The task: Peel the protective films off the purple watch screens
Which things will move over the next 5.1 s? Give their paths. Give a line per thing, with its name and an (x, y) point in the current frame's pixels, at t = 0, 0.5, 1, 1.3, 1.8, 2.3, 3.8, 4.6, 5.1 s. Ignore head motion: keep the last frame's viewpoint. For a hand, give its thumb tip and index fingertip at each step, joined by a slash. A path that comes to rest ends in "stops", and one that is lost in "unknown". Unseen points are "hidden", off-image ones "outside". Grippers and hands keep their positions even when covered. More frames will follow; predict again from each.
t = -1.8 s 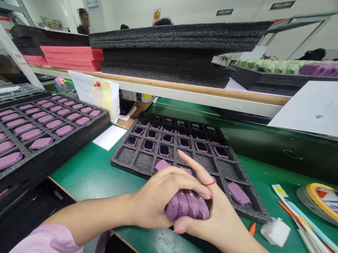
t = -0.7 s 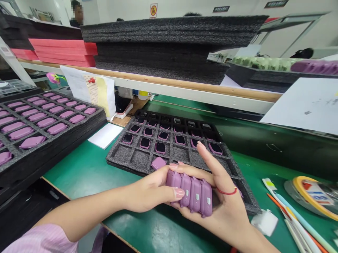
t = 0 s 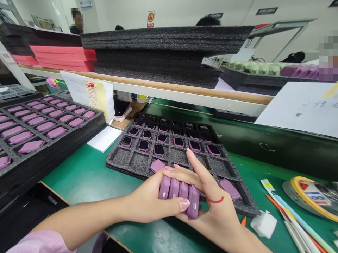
purple smartwatch body: (194, 202) (188, 195) (190, 203) (194, 203) (188, 197) (179, 187) (181, 196) (216, 156) hidden
purple smartwatch body: (183, 193) (179, 192) (181, 200) (184, 200) (178, 192) (170, 192) (168, 198) (172, 190) (172, 192)
purple smartwatch body: (174, 190) (169, 189) (171, 198) (174, 203) (170, 188) (163, 192) (161, 185) (163, 188) (159, 191)
purple smartwatch body: (165, 188) (160, 188) (161, 198) (165, 203) (163, 185) (156, 191) (155, 184) (155, 186) (153, 192)
left hand: (192, 205)/(195, 188) (198, 224)/(192, 181) (192, 221)/(193, 190) (196, 226)/(198, 195) (198, 223)/(192, 174) (169, 175)/(189, 184) (172, 190)/(184, 183) (177, 176)/(179, 176) (166, 162)/(183, 186)
right hand: (164, 200)/(189, 149) (169, 225)/(185, 161) (200, 169)/(171, 156) (174, 215)/(169, 156) (168, 194)/(179, 154) (185, 188)/(191, 195) (175, 216)/(175, 184) (210, 164)/(212, 150) (193, 191)/(193, 171)

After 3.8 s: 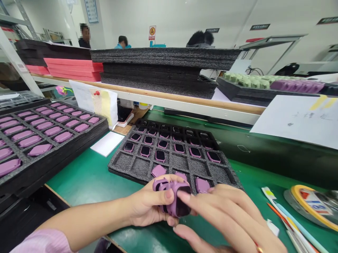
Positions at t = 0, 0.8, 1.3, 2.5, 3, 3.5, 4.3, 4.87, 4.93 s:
purple smartwatch body: (182, 200) (215, 163) hidden hidden (215, 172) stops
purple smartwatch body: (170, 199) (173, 194) (173, 194) (173, 195) (175, 195) (173, 197) (200, 164) (195, 166) (195, 166)
purple smartwatch body: (163, 188) (164, 192) (161, 195) (161, 197) (163, 197) (162, 197) (168, 193) (175, 197) (176, 197)
purple smartwatch body: (157, 187) (157, 190) (155, 195) (156, 197) (157, 197) (157, 195) (159, 191) (162, 200) (162, 200)
clear protective film: hidden hidden hidden (192, 169) (185, 184) (177, 199) hidden hidden hidden
left hand: (173, 193)/(185, 187) (178, 181)/(180, 181) (168, 167)/(184, 190) (168, 168)/(188, 193) (170, 169)/(189, 192) (172, 177)/(178, 195) (182, 182)/(178, 192) (175, 171)/(185, 197) (175, 171)/(184, 200)
right hand: (176, 218)/(176, 187) (209, 170)/(211, 157) (193, 196)/(193, 176) (199, 190)/(197, 181) unknown

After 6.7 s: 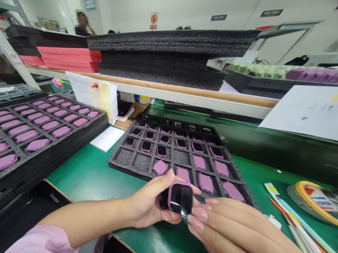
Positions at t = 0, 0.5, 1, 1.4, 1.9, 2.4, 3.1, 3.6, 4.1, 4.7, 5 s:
purple smartwatch body: (181, 197) (181, 198) (181, 203) (180, 196) (183, 155) stops
purple smartwatch body: (164, 199) (165, 199) (165, 193) (162, 200) (173, 194) (178, 191) (180, 191) (180, 192) (180, 192) (180, 198) (193, 171)
clear protective film: (193, 192) (183, 200) hidden hidden hidden hidden hidden hidden hidden hidden hidden
clear protective film: hidden hidden hidden hidden (173, 193) (180, 192) (205, 154) (207, 179) (182, 191) hidden hidden
left hand: (176, 168)/(196, 194) (176, 174)/(189, 193) (183, 181)/(182, 194) (177, 168)/(189, 190) (184, 171)/(183, 195) (177, 165)/(189, 194) (175, 164)/(202, 189) (175, 165)/(202, 189) (176, 164)/(200, 190) (177, 163)/(193, 192) (187, 174)/(189, 197)

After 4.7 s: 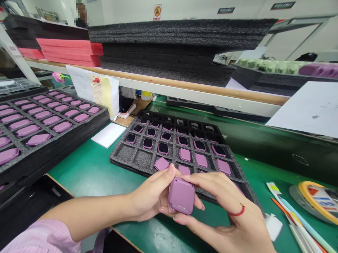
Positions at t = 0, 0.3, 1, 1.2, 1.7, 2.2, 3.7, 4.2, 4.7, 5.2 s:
purple smartwatch body: (181, 195) (196, 168) (145, 160) stops
stack of purple smartwatch bodies: hidden hidden hidden hidden (134, 138) (143, 137) (183, 196) (183, 195) (183, 196) (175, 192)
left hand: (180, 160)/(195, 190) (190, 171)/(191, 194) (184, 213)/(176, 211) (142, 143)/(140, 144) (137, 141)/(133, 140) (142, 128)/(143, 134) (197, 244)/(195, 197) (199, 235)/(194, 193) (193, 227)/(193, 191) (194, 224)/(191, 185)
right hand: (177, 206)/(183, 180) (187, 171)/(191, 155) (157, 150)/(159, 146) (155, 147)/(156, 142) (142, 138)/(143, 134) (145, 133)/(147, 128) (165, 205)/(183, 158) (164, 205)/(182, 157) (164, 205)/(179, 159) (167, 215)/(179, 157)

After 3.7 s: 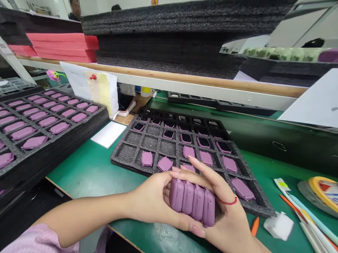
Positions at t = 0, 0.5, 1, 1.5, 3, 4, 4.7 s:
stack of purple smartwatch bodies: (192, 202) (191, 200) (191, 200) (182, 196) (187, 200) (192, 197) (192, 199)
left hand: outside/(205, 202) (212, 245)/(203, 197) (204, 235)/(201, 194) (206, 232)/(199, 188) (200, 227)/(208, 183) (200, 217)/(199, 182) (196, 202)/(192, 180)
right hand: (172, 210)/(191, 159) (171, 210)/(189, 158) (171, 210)/(186, 161) (176, 223)/(186, 158) (168, 213)/(177, 152) (172, 202)/(198, 151) (175, 199)/(198, 153)

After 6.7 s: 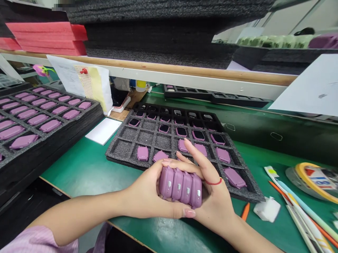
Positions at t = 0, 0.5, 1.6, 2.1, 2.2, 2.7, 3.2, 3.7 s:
stack of purple smartwatch bodies: (181, 186) (178, 185) (182, 189) (175, 191) (176, 191) (179, 200) (183, 196) (171, 186)
left hand: (198, 219)/(185, 170) (191, 186)/(179, 166) (198, 226)/(184, 174) (198, 224)/(188, 171) (196, 222)/(186, 170) (191, 218)/(193, 185) (193, 218)/(195, 170) (197, 199)/(193, 179)
right hand: (162, 195)/(185, 143) (165, 184)/(179, 145) (166, 193)/(191, 145) (164, 212)/(184, 162) (177, 230)/(196, 152) (209, 173)/(169, 153) (162, 205)/(176, 144) (168, 188)/(169, 155)

